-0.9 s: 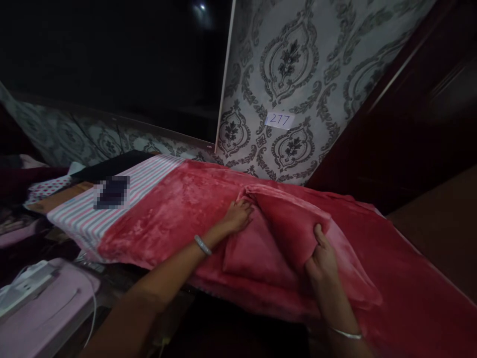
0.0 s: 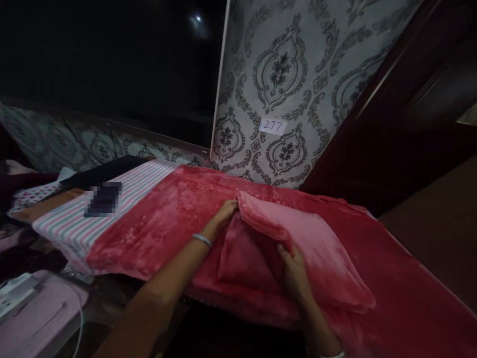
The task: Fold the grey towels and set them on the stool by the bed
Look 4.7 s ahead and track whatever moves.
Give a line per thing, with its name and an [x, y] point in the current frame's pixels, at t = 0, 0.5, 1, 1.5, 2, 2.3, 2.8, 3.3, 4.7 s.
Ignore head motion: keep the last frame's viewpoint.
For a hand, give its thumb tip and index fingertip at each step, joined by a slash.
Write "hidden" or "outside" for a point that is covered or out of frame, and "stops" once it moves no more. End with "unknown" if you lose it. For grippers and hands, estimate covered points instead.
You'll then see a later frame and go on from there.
left hand: [243, 205]/[245, 209] [242, 200]/[239, 202] [240, 202]/[238, 201] [234, 199]/[234, 201] [231, 209]/[233, 211] [227, 207]/[231, 209] [227, 206]/[231, 208] [240, 203]/[235, 210] [234, 198]/[236, 192]
right hand: [278, 241]/[277, 234] [244, 273]/[238, 246] [243, 203]/[239, 195] [237, 204]/[236, 197] [241, 204]/[238, 197] [244, 202]/[238, 191] [246, 204]/[240, 198] [253, 201]/[249, 194] [235, 239]/[230, 226]

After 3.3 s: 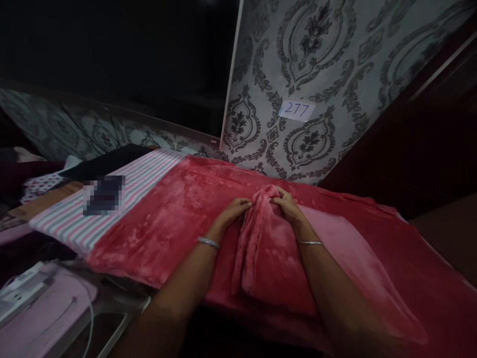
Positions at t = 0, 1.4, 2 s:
left hand: [255, 202]/[248, 209] [247, 195]/[249, 188] [248, 195]/[255, 196]
right hand: [270, 201]/[265, 191] [250, 246]/[244, 230] [253, 253]/[245, 256]

